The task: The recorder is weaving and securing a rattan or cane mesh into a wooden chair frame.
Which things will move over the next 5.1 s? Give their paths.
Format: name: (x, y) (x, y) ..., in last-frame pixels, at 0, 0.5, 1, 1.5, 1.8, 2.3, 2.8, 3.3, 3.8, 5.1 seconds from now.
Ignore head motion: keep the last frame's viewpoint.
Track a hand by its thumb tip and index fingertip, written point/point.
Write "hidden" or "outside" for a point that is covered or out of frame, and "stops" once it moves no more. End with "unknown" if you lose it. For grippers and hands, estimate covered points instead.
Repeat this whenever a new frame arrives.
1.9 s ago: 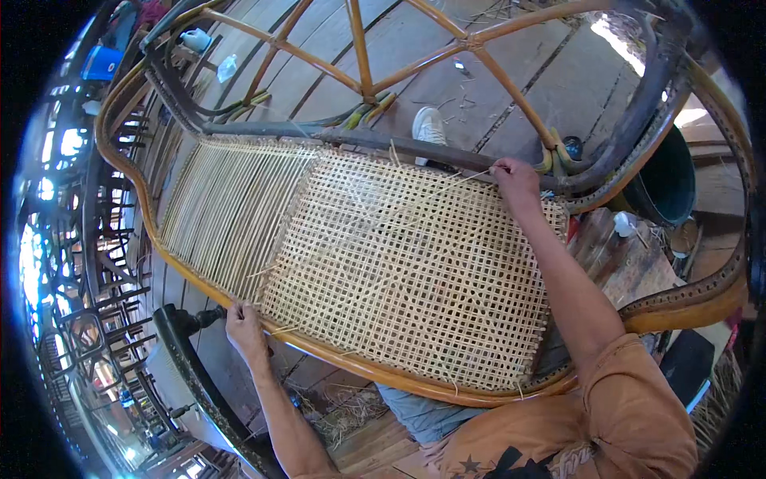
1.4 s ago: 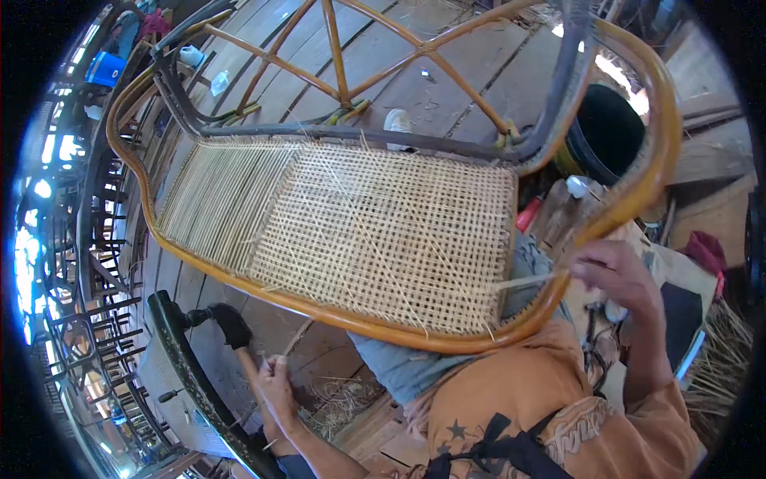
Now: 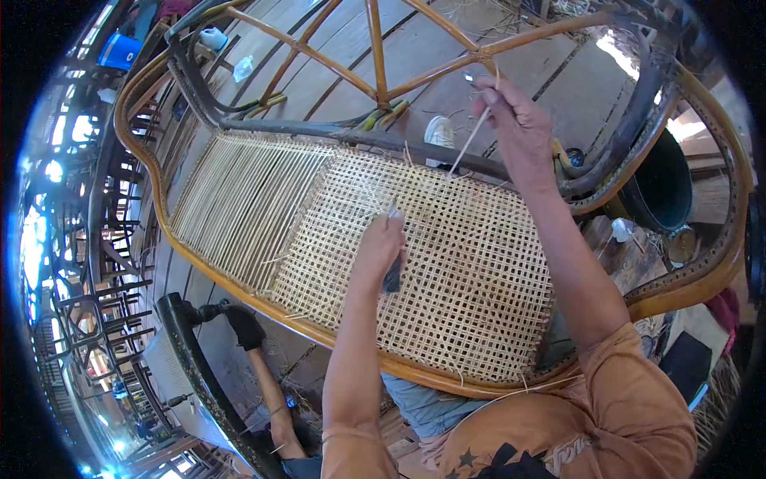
thin rattan strand: (470, 139) (413, 214) (426, 224) (428, 227) (425, 225) (404, 229) (422, 225) (417, 224) (413, 228) (407, 228)
small knife with black handle: (393, 266) (388, 228) (350, 224) (353, 213) (340, 225) (301, 237) (339, 214) (334, 229) (335, 224) (328, 233)
left hand: (400, 220)/(403, 236) (386, 230)/(384, 238) (399, 219)/(393, 219) (399, 217)/(397, 218) (407, 225)/(393, 225) (385, 227)/(362, 228) (393, 222)/(388, 219) (398, 229)/(387, 229) (396, 224)/(381, 223) (391, 231)/(382, 231)
right hand: (485, 96)/(475, 87) (423, 216)/(429, 214) (448, 223)/(448, 224) (447, 222)/(454, 226) (447, 232)/(448, 232) (414, 224)/(419, 228) (437, 229)/(439, 230) (430, 224)/(432, 226) (428, 226)/(426, 222) (420, 231)/(425, 231)

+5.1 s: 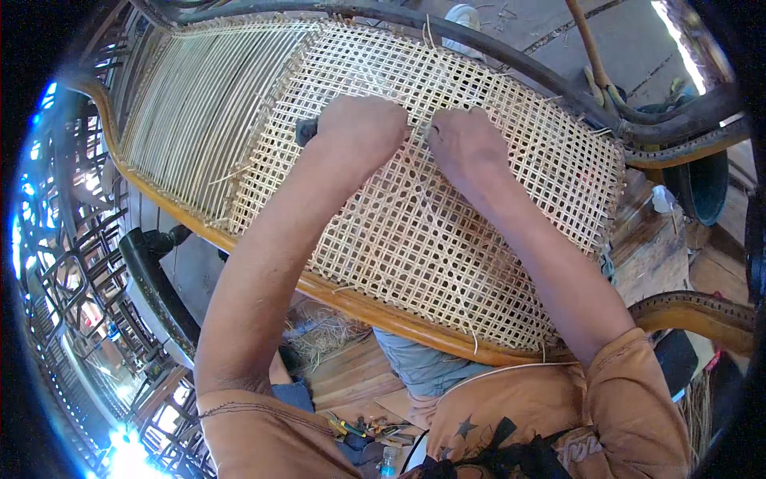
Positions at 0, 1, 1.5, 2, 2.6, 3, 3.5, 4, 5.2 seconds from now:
thin rattan strand: (420, 128) (405, 133) (403, 130) (411, 118) (448, 130) (447, 121) (361, 151) (342, 162) hidden
small knife with black handle: (306, 131) (279, 134) (296, 137) (237, 145) (372, 129) (379, 120) (306, 175) (258, 210) hidden
left hand: (397, 130)/(384, 130) (371, 126)/(358, 127) (381, 136)/(370, 133) (345, 123)/(317, 126) (378, 143)/(358, 151) (385, 147)/(366, 156) (299, 186)/(291, 192) (253, 220)/(248, 219) (539, 350)/(529, 341)
right hand: (438, 135)/(445, 136) (423, 133)/(429, 133) (417, 135)/(423, 129) (432, 115)/(436, 111) (479, 124)/(498, 130) (489, 119)/(509, 130) (458, 118)/(461, 105) (460, 120)/(460, 114) (644, 333)/(648, 327)

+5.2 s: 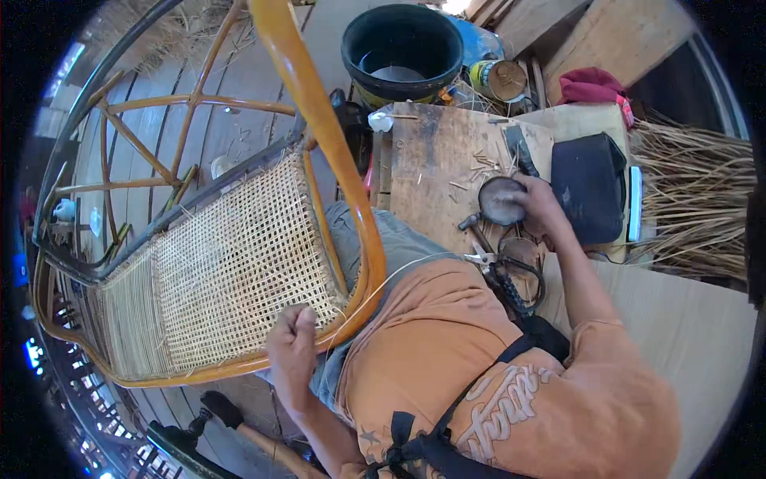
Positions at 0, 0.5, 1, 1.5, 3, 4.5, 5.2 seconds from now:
small knife with black handle: hidden hidden (290, 355) (325, 354) (231, 322) (238, 360) (265, 355)
round shallow metal dish: (502, 200) (383, 291) (267, 309) (309, 294) (197, 298) (447, 184) hidden
reddish-brown pad: (518, 250) (518, 250) (527, 213) hidden (188, 235) hidden hidden
left hand: (308, 314)/(311, 315) (379, 295)/(370, 284) (268, 319)/(264, 316) (293, 313)/(300, 317) (194, 310)/(192, 304) (186, 350)/(205, 329) (231, 336)/(241, 330)
right hand: (513, 195)/(514, 186) (427, 271)/(418, 262) (544, 204)/(543, 200) (522, 194)/(516, 181) (185, 255)/(189, 250) (452, 183)/(436, 160) (315, 273)/(323, 264)

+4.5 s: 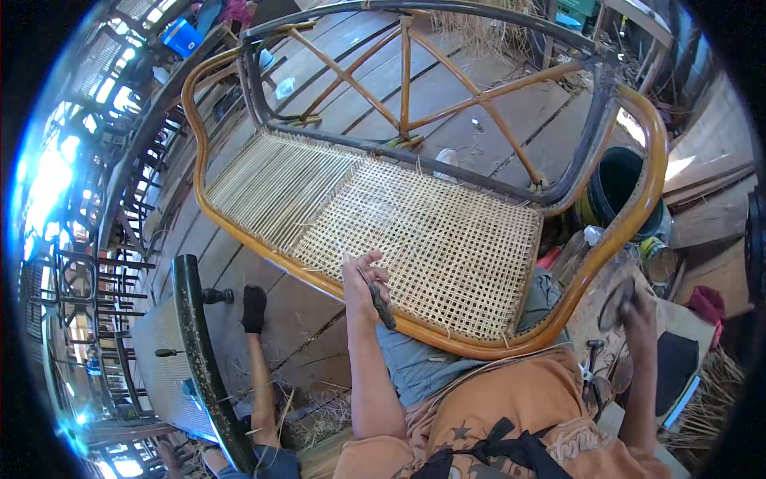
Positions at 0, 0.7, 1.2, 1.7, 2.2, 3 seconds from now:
small knife with black handle: (381, 303) (401, 318) (340, 295) (334, 284) (329, 275) (340, 274)
round shallow metal dish: (615, 304) hidden hidden hidden (599, 357) (599, 357)
left hand: (344, 255)/(373, 257) (386, 281)/(398, 284) (346, 262)/(353, 271) (355, 244)/(364, 252) (333, 240)/(333, 248) (335, 234)/(338, 251)
right hand: (623, 305)/(622, 285) (523, 296)/(524, 295) (377, 234)/(378, 233) (390, 193)/(389, 195) (602, 264)/(603, 254) (687, 367)/(693, 369)

